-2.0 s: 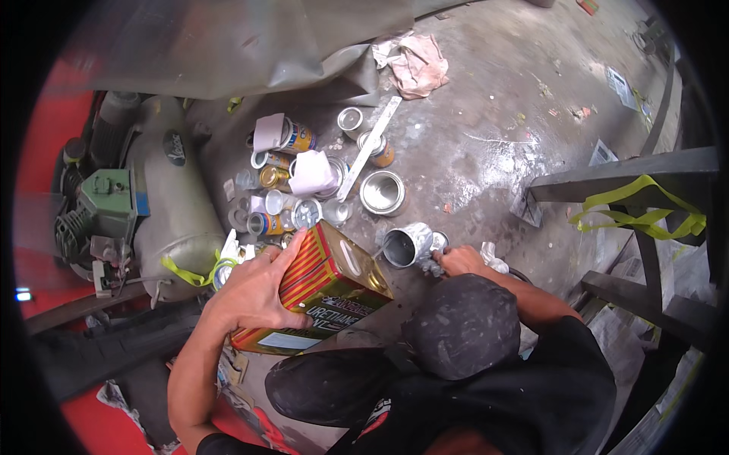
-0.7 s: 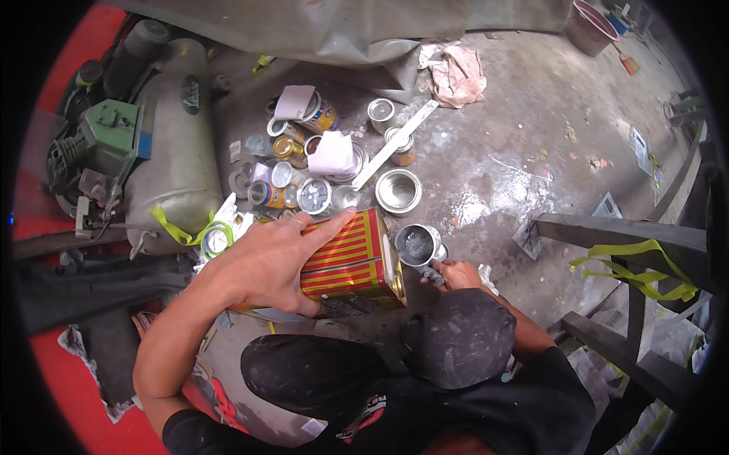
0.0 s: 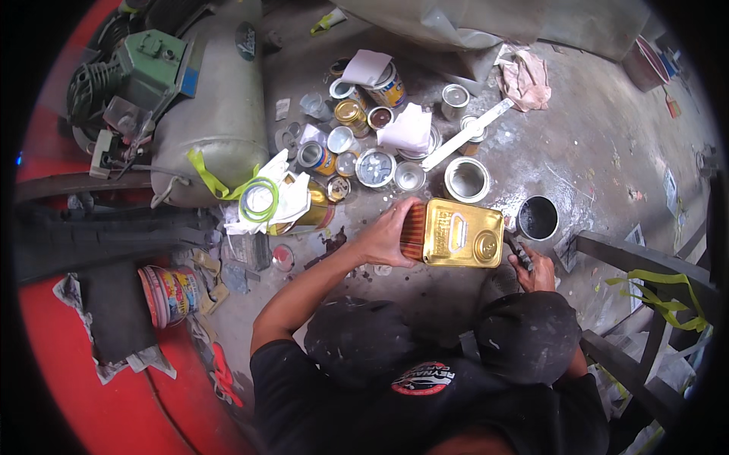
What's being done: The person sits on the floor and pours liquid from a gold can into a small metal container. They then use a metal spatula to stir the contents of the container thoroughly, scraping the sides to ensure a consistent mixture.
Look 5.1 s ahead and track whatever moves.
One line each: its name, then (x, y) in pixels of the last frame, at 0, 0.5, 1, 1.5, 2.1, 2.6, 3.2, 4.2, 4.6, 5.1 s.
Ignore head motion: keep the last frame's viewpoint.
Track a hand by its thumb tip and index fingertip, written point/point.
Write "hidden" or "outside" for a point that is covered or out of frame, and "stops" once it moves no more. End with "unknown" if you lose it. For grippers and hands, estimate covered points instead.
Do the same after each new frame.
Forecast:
gold rectangular thinner can: (453, 233) (393, 224) (404, 226) stops
spray gun with metal cup: (530, 231) (519, 225) (538, 230) (557, 224) (578, 235) (567, 220) (548, 228) (575, 223) (545, 186) (522, 179)
round spray cup lid: hidden (483, 249) (483, 249) (483, 249) (483, 249) (484, 211) hidden (479, 215) (482, 217) (486, 218)
small stained rag: (382, 270) (382, 270) (389, 253) (410, 207) (478, 229) (498, 236) (523, 201) (517, 177) (508, 174) (508, 174)
left hand: (417, 260)/(420, 200) (382, 243)/(377, 208) (375, 265)/(372, 251) (396, 200)/(392, 179) (479, 270)/(475, 263) (473, 217)/(473, 213) (500, 203)/(487, 193) (496, 189)/(484, 185) (483, 236)/(473, 216) (492, 229)/(476, 214)
right hand: (512, 257)/(522, 244) (504, 256)/(513, 242) (515, 258)/(525, 246) (526, 248)/(530, 241) (546, 257)/(551, 250) (535, 245)/(539, 236) (522, 253)/(529, 242) (544, 246)/(549, 238) (517, 212)/(520, 204) (500, 209)/(508, 201)

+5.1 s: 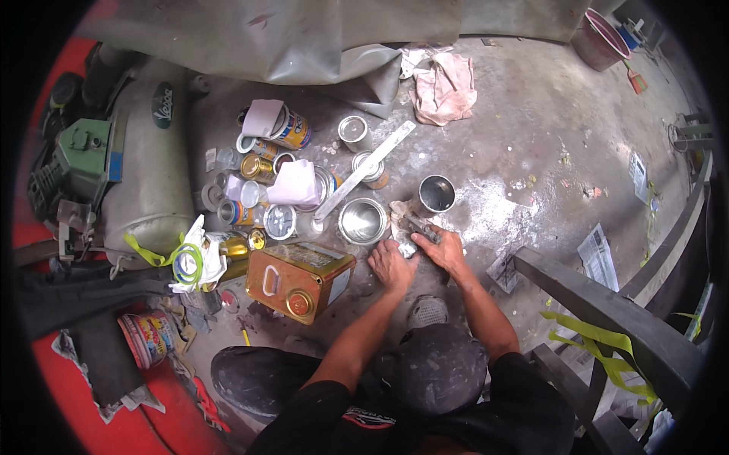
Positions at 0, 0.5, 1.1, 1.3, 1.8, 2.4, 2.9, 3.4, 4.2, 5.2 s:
gold rectangular thinner can: (298, 281) (298, 281) (298, 281) (298, 281) (298, 281) (298, 281) (298, 281) (298, 281) (321, 298) (333, 313)
round spray cup lid: (404, 248) (429, 239) (439, 186) (443, 187) (441, 193) stops
white cloth: hidden hidden hidden hidden hidden (232, 275) (196, 286) (216, 300) (372, 272) (381, 290)
left hand: (414, 257)/(394, 245) (439, 255)/(419, 225) (452, 211)/(447, 185) (457, 211)/(453, 186) (305, 223)/(297, 199) (208, 261)/(203, 255) (206, 289)/(190, 277) (167, 279)/(222, 266) (299, 317)/(281, 258) (313, 344)/(307, 269)
right hand: (414, 240)/(428, 227) (442, 247)/(451, 231) (455, 245)/(462, 227) (454, 239)/(460, 223) (413, 196)/(416, 182) (228, 272)/(224, 266) (166, 260)/(176, 232) (243, 309)/(216, 285) (366, 291)/(360, 270) (374, 286)/(375, 269)

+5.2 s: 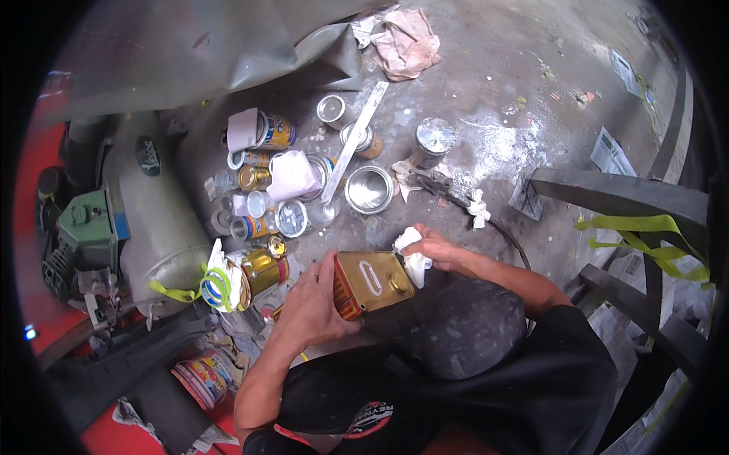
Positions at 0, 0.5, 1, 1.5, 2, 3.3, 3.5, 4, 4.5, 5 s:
gold rectangular thinner can: (367, 284) (371, 281) (365, 276) (359, 272) (353, 266) (321, 277) stops
spray gun with metal cup: (433, 163) (433, 163) (433, 163) (433, 163) (433, 163) (432, 164) (433, 159) (489, 151) (502, 132) (520, 136)
round spray cup lid: (435, 135) (435, 135) (435, 135) (435, 135) (435, 135) (433, 137) (436, 133) (510, 119) (531, 93) (567, 103)
white cloth: (412, 253) (400, 239) (403, 238) (401, 237) (400, 224) (420, 231) (422, 223) (438, 181) (461, 168) (448, 161)
left hand: (357, 323)/(328, 249) (366, 317)/(339, 248) (361, 313)/(336, 244) (361, 306)/(339, 238) (334, 298)/(309, 237) (396, 223)/(413, 217) (396, 223)/(411, 214) (416, 175)/(439, 161) (446, 142)/(455, 159) (427, 154)/(449, 142)
right hand: (403, 250)/(400, 234) (404, 250)/(396, 235) (404, 240)/(396, 227) (399, 244)/(392, 230) (401, 231)/(392, 217) (441, 196)/(452, 181) (435, 192)/(439, 184) (484, 199)/(486, 195) (493, 190)/(495, 192) (512, 190)/(510, 197)

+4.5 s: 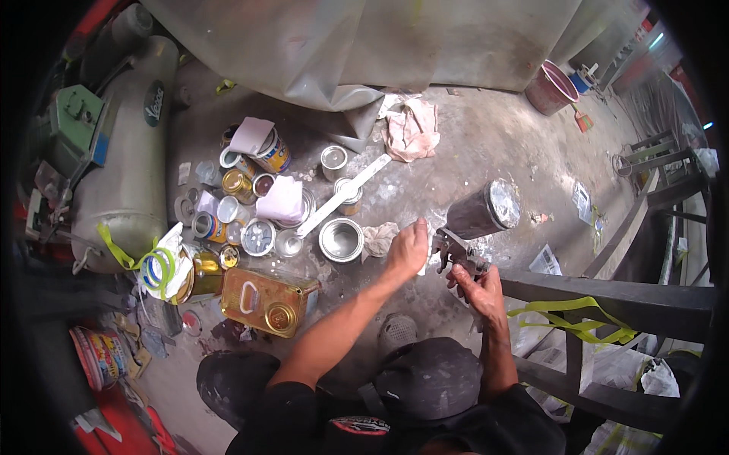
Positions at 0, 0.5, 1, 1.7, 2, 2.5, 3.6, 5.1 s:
spray gun with metal cup: (469, 227) (483, 233) (465, 231) (485, 237) (475, 239) (459, 246) hidden (396, 259)
round spray cup lid: (503, 204) (529, 217) (504, 213) (531, 219) (515, 220) (497, 224) hidden hidden
white cloth: (426, 247) (418, 238) (414, 242) (427, 256) (422, 262) (409, 257) (397, 213) (395, 211)
left hand: (423, 223)/(422, 239) (404, 227)/(424, 223) (415, 238)/(415, 242) (436, 253)/(435, 245) (429, 250)/(425, 251) (415, 244)/(425, 245) (356, 201)/(403, 202) (392, 242)/(377, 212)
right hand: (452, 269)/(451, 272) (468, 271)/(463, 277) (451, 271)/(451, 277) (477, 276)/(471, 281) (466, 282)/(465, 283) (449, 286)/(449, 286) (381, 213)/(389, 192) (393, 216)/(397, 201)

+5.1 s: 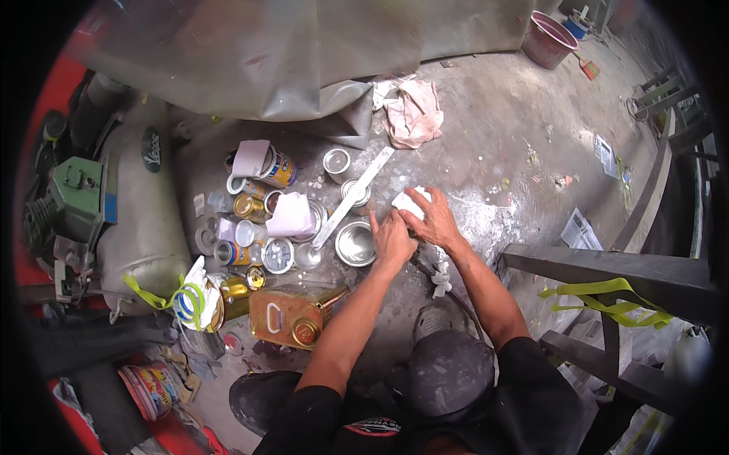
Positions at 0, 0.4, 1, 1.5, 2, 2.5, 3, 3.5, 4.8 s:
spray gun with metal cup: (421, 250) (418, 230) (403, 240) (386, 253) (382, 250) (375, 248) (383, 252) (375, 249) (406, 252)
round spray cup lid: hidden (417, 213) (396, 216) (339, 228) (346, 221) (362, 211) (348, 224) (336, 216) (381, 229)
white cloth: (410, 202) (424, 196) (434, 218) (413, 229) (389, 216) (404, 213) (420, 244) (395, 266) (432, 226)
left hand: (414, 234)/(394, 206) (429, 230)/(404, 201) (428, 255)/(415, 209) (382, 259)/(365, 205) (370, 247)/(369, 210) (353, 241)/(373, 210) (377, 247)/(378, 214) (359, 227)/(364, 215) (406, 259)/(371, 205)
right hand: (409, 209)/(411, 192) (434, 197)/(422, 195) (433, 226)/(438, 194) (420, 223)/(411, 231) (400, 221)/(396, 190) (382, 234)/(397, 192) (414, 209)/(409, 230) (403, 255)/(396, 235) (391, 196)/(368, 184)

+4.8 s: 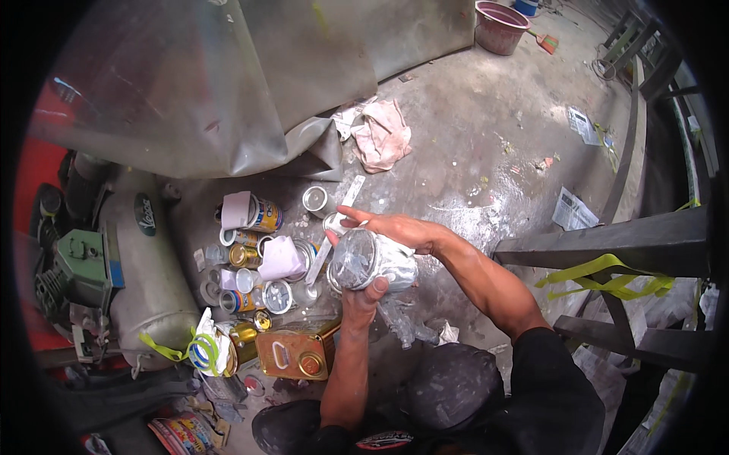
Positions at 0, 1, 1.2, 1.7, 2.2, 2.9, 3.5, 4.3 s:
spray gun with metal cup: (383, 275) (410, 270) (454, 259) (473, 246) (478, 251) (472, 250) (449, 247) (412, 230)
round spray cup lid: (354, 259) (409, 260) (482, 251) (516, 229) (519, 231) (503, 246) (467, 238) (415, 209)
white cloth: (404, 246) (356, 229) (398, 237) (420, 265) (427, 276) (403, 236) (383, 244) (383, 267)
left hand: (378, 283)/(345, 237) (423, 272)/(364, 234) (417, 282)/(386, 228) (411, 258)/(413, 246) (418, 264)/(419, 255) (402, 246)/(390, 235) (385, 251)/(369, 250) (382, 279)/(371, 273)
right hand: (356, 226)/(338, 218) (422, 296)/(409, 255) (435, 291)/(431, 269) (451, 288)/(455, 275) (460, 289)/(465, 273) (454, 277)/(464, 268) (438, 276)/(447, 269) (414, 264)/(419, 228)

